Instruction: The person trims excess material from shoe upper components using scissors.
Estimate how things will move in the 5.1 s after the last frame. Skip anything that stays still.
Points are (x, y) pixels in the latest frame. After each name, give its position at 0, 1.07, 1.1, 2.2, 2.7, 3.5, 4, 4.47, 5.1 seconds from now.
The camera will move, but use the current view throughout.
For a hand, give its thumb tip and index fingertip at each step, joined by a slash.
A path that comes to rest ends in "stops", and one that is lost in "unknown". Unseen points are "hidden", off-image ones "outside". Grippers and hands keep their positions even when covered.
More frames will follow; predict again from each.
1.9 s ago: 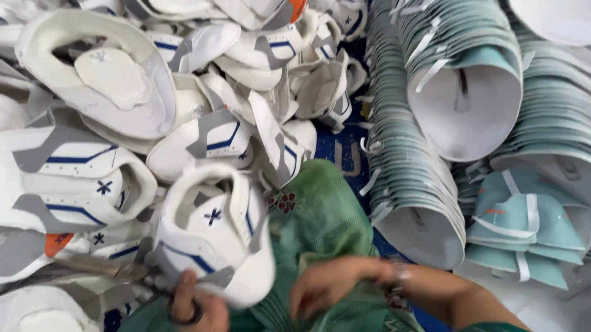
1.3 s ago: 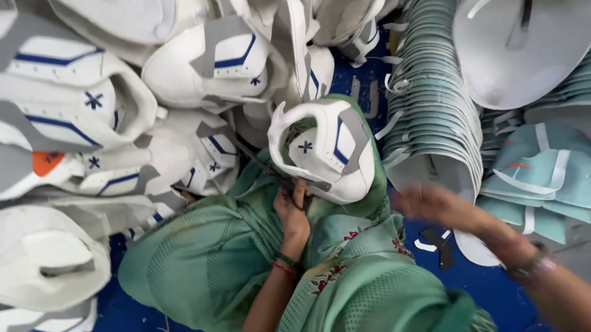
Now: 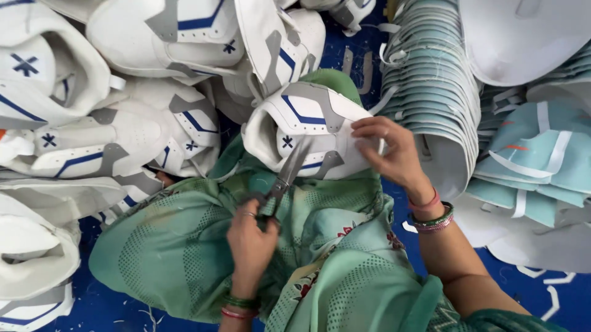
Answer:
large metal scissors: (282, 183) (287, 180) (287, 179) (259, 181) (238, 196) (274, 115) (283, 137) (281, 131) (281, 125)
white shoe upper with blue stripes: (309, 132) (305, 132) (305, 133) (315, 136) (352, 96) (349, 91) (352, 87) (349, 89) (346, 90)
left hand: (274, 218)/(267, 202) (261, 207)/(254, 183) (261, 206)/(254, 182) (254, 220)/(244, 203) (273, 203)/(255, 193) (299, 142)/(290, 139) (255, 162)/(246, 142) (248, 146)/(247, 129) (246, 141)/(246, 131)
right hand: (359, 138)/(357, 127) (350, 142)/(350, 128) (347, 142)/(347, 131) (430, 120)/(445, 94) (349, 153)/(342, 137) (340, 118)/(336, 98) (347, 107)/(344, 103) (341, 115)/(339, 105) (341, 110)/(342, 107)

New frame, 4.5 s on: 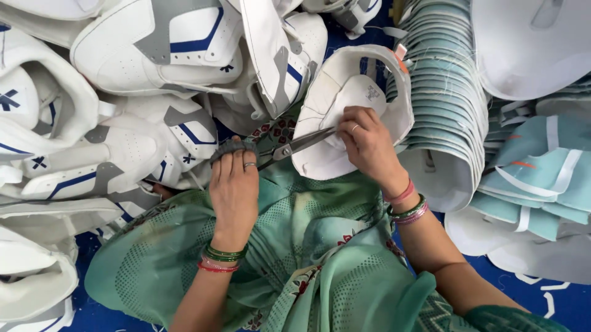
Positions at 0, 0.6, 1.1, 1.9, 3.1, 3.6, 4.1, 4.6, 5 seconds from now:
large metal scissors: (282, 152) (281, 147) (276, 162) (264, 146) (275, 159) (276, 168) (276, 122) (211, 172) (168, 212)
white shoe upper with blue stripes: (351, 111) (348, 111) (353, 113) (353, 119) (343, 122) (341, 124) (348, 125) (336, 131) (268, 127)
left hand: (248, 167)/(246, 150) (246, 162)/(246, 152) (241, 188)/(239, 166) (277, 174)/(264, 154) (281, 185)/(262, 162) (245, 190)/(243, 175) (306, 154)/(288, 144) (281, 187)/(268, 185) (222, 206)/(195, 202)
right hand: (342, 137)/(341, 128) (343, 132)/(344, 129) (346, 139)/(343, 133) (348, 144)/(348, 142) (343, 127)/(343, 128) (338, 130)/(340, 133) (354, 189)/(354, 189) (420, 154)/(373, 126) (338, 107)/(300, 79)

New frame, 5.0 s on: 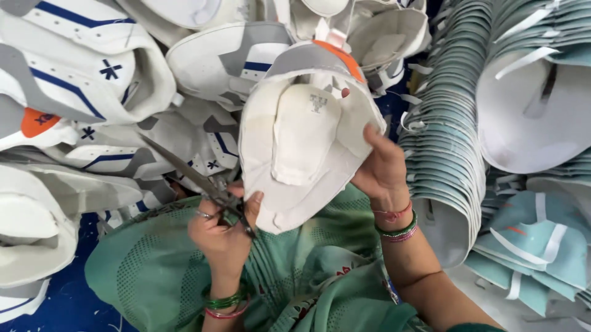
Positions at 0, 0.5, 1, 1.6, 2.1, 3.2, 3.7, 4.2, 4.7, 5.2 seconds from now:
large metal scissors: (211, 189) (292, 205) (286, 209) (292, 216) (189, 199) (277, 188) (357, 171) (270, 132) (285, 167) (338, 177)
white shoe upper with blue stripes: (309, 136) (324, 103) (330, 108) (329, 114) (311, 124) (312, 128) (274, 175) (301, 163) (341, 150) (327, 151)
left hand: (257, 195)/(235, 185) (261, 235)/(255, 209) (250, 237)/(247, 211) (260, 243)/(257, 223) (255, 203)/(228, 191) (244, 217)/(239, 202) (303, 168)/(307, 152) (312, 195)/(310, 181) (312, 179)/(288, 174) (351, 201)/(345, 189)
right hand: (375, 129)/(345, 103) (396, 134)/(383, 86) (403, 144)/(386, 100) (403, 146)/(385, 104) (381, 152)/(359, 111) (346, 182)/(348, 176) (322, 193)/(313, 183) (335, 184)/(323, 162) (348, 174)/(346, 156) (362, 166)/(370, 152)

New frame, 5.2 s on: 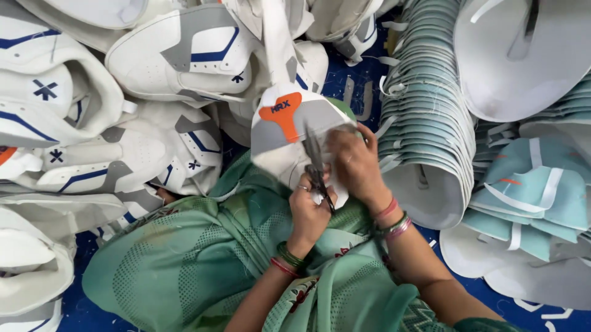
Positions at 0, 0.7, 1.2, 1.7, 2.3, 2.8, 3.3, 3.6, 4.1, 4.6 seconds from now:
large metal scissors: (316, 166) (312, 186) (305, 186) (318, 180) (225, 228) (163, 255) (87, 288) (276, 191) (267, 81) (259, 168)
white shoe upper with blue stripes: (300, 140) (305, 148) (306, 149) (307, 148) (301, 151) outside hidden hidden hidden hidden
white shoe upper with blue stripes: (282, 51) (282, 51) (282, 51) (282, 51) (282, 51) (282, 51) (284, 15) (348, 36) (433, 47) (316, 133)
left hand: (333, 188)/(326, 177) (312, 225)/(321, 224) (316, 221)/(319, 220) (323, 216)/(327, 218) (278, 243)/(260, 234) (123, 328)/(116, 331) (115, 271)/(112, 264) (285, 214)/(278, 192) (294, 140)/(296, 127) (281, 198)/(276, 183)
right hand: (338, 150)/(341, 135) (328, 128)/(332, 122) (333, 129)/(335, 125) (343, 120)/(345, 120) (336, 132)/(331, 129) (304, 125)/(300, 112) (334, 39)/(339, 22) (420, 42)/(416, 34) (488, 96)/(484, 96) (370, 142)/(353, 135)

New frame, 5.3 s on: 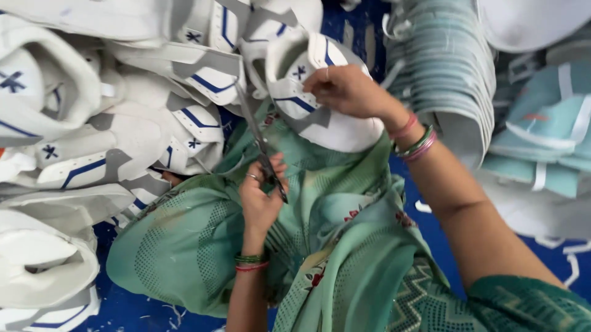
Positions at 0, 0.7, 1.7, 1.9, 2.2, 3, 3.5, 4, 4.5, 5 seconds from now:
large metal scissors: (260, 146) (279, 140) (286, 134) (284, 131) (276, 130) (228, 136) (238, 152) (273, 143) (259, 97) (254, 132)
white shoe upper with blue stripes: (323, 92) (350, 94) (314, 90) (311, 88) (307, 87) (306, 94) (306, 100) (330, 66) (318, 81) (315, 77)
left hand: (285, 181)/(278, 165) (252, 166)/(249, 141) (252, 155)/(251, 136) (250, 151)/(250, 137) (245, 153)/(245, 141) (240, 173)/(229, 157) (270, 165)/(246, 150) (301, 149)/(281, 140) (281, 129)/(268, 125) (230, 157)/(218, 138)
right hand: (321, 100)/(312, 87) (353, 98)/(359, 94) (347, 105)/(347, 100) (347, 101)/(349, 96) (346, 101)/(342, 91) (390, 63)/(412, 39) (293, 98)/(286, 76) (374, 77)/(354, 54) (325, 102)/(312, 88) (304, 96)/(303, 93)

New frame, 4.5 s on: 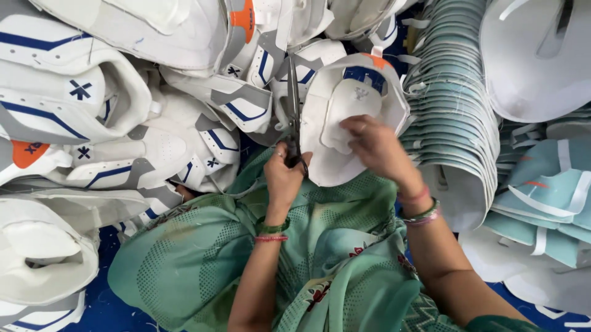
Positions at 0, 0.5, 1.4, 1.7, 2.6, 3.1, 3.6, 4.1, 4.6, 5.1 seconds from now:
large metal scissors: (294, 124) (283, 155) (287, 157) (291, 163) (286, 121) (224, 150) (220, 196) (296, 216) (281, 218) (239, 202)
white shoe upper with blue stripes: (351, 118) (348, 114) (347, 114) (348, 112) (355, 117) (350, 120) (342, 91) (348, 89) (365, 87) (327, 126)
left hand: (309, 156)/(298, 151) (257, 175)/(250, 156) (256, 174)/(255, 161) (263, 188)/(260, 171) (314, 127)/(298, 121) (287, 168)/(271, 165) (250, 216)/(232, 199) (288, 259)/(280, 224) (270, 260)/(268, 233) (209, 219)/(199, 204)
right hand: (356, 137)/(347, 124) (337, 129)/(335, 126) (339, 121)/(338, 124) (344, 115)/(344, 117) (429, 131)/(429, 131) (417, 165)/(379, 127) (388, 117)/(352, 86) (379, 134)/(356, 92) (397, 120)/(356, 89) (342, 127)/(336, 108)

